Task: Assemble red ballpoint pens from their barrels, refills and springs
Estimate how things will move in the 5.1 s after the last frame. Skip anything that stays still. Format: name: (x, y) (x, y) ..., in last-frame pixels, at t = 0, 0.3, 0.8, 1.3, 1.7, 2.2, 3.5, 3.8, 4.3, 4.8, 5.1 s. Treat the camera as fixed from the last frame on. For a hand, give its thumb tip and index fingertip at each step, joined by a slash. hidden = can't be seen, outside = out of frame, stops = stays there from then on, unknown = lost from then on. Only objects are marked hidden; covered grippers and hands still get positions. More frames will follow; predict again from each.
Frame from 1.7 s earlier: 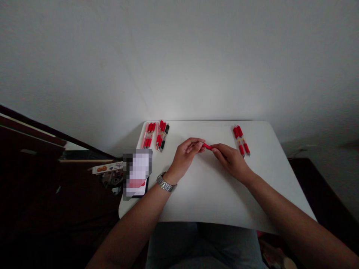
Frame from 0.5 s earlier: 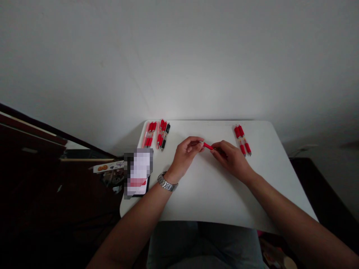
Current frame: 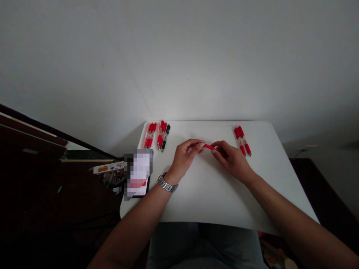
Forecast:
silver pen tip cone: (203, 144) (203, 144) (203, 144) (201, 143) (199, 142) (190, 142) hidden hidden hidden (192, 145) (192, 145)
small metal spring: hidden hidden hidden hidden (205, 144) (205, 144) (204, 145) (203, 145) (199, 141) (195, 142) (193, 143)
left hand: (203, 145)/(205, 143) (204, 145)/(205, 143) (204, 145)/(204, 143) (201, 144)/(203, 142) (199, 142)/(199, 140) (191, 143)/(193, 141) (204, 147)/(204, 144) (203, 146)/(203, 145) (196, 141)/(194, 141) (187, 142)/(189, 137) (186, 146)/(189, 140)

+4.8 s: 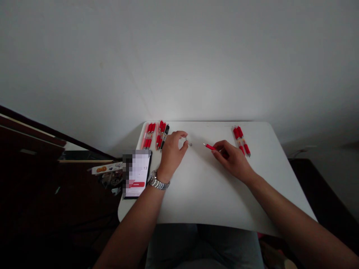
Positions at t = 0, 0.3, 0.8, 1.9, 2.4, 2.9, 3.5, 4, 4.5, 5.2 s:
red rubber grip sleeve: (210, 147) (210, 148) (209, 147) (210, 147) (210, 147) (210, 147) (209, 148) (208, 149) (206, 148) (192, 139)
left hand: (186, 142)/(187, 136) (185, 146)/(188, 140) (186, 147)/(189, 142) (188, 148)/(191, 142) (188, 149)/(191, 142) (188, 148)/(191, 142) (187, 141)/(190, 137) (204, 151)/(204, 145) (206, 151)/(203, 148) (193, 140)/(190, 139)

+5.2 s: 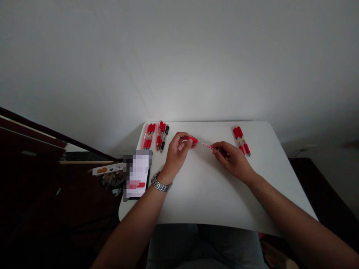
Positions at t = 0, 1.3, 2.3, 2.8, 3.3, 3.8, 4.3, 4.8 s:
red rubber grip sleeve: (192, 139) (184, 140) (184, 141) (184, 140) (186, 141) (187, 142) (185, 141) (183, 140)
left hand: (193, 140)/(190, 139) (183, 144)/(187, 137) (186, 144)/(187, 138) (184, 143)/(187, 137) (183, 143)/(188, 139) (183, 143)/(188, 138) (193, 142)/(194, 138) (205, 150)/(209, 145)

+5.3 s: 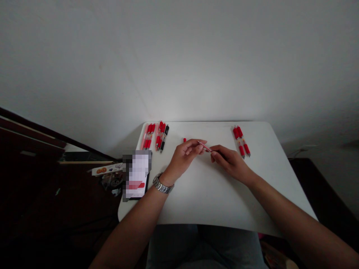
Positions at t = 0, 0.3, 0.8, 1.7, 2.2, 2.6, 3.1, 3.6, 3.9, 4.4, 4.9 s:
right hand: (213, 154)/(208, 155) (212, 155)/(207, 157) (212, 155)/(210, 162) (209, 156)/(209, 154) (212, 152)/(207, 153) (210, 155)/(211, 153) stops

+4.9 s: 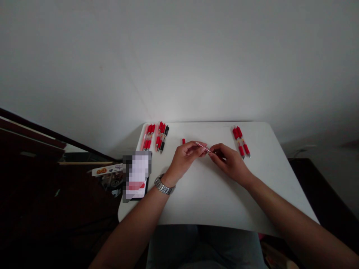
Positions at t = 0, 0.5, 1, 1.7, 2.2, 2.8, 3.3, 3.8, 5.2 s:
clear lower pen barrel: (201, 146) (200, 146) (200, 146) (191, 140) (180, 136) (178, 139) (180, 142) stops
left hand: (205, 149)/(207, 147) (203, 148)/(206, 146) (203, 147)/(205, 146) (194, 141)/(195, 140) (184, 135)/(180, 131) (180, 139)/(181, 132) (180, 143)/(181, 140) stops

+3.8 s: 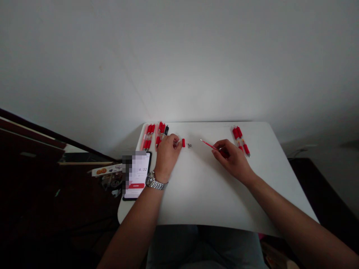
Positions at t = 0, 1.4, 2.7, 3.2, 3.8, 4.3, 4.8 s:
red ballpoint pen body: (219, 151) (218, 151) (216, 152) (212, 153) (212, 151) stops
red ink refill: (209, 144) (208, 144) (208, 147) (202, 148) (202, 146) (192, 140) (183, 137)
left hand: (181, 143)/(180, 142) (179, 143)/(181, 140) (201, 148)/(202, 143) (205, 152)/(207, 148) (205, 151)/(207, 148) (191, 139)/(194, 139) (184, 135)/(187, 133)
right hand: (213, 151)/(215, 150) (213, 151)/(215, 150) (211, 153)/(212, 151) (209, 156)/(208, 153) (210, 155)/(208, 151) stops

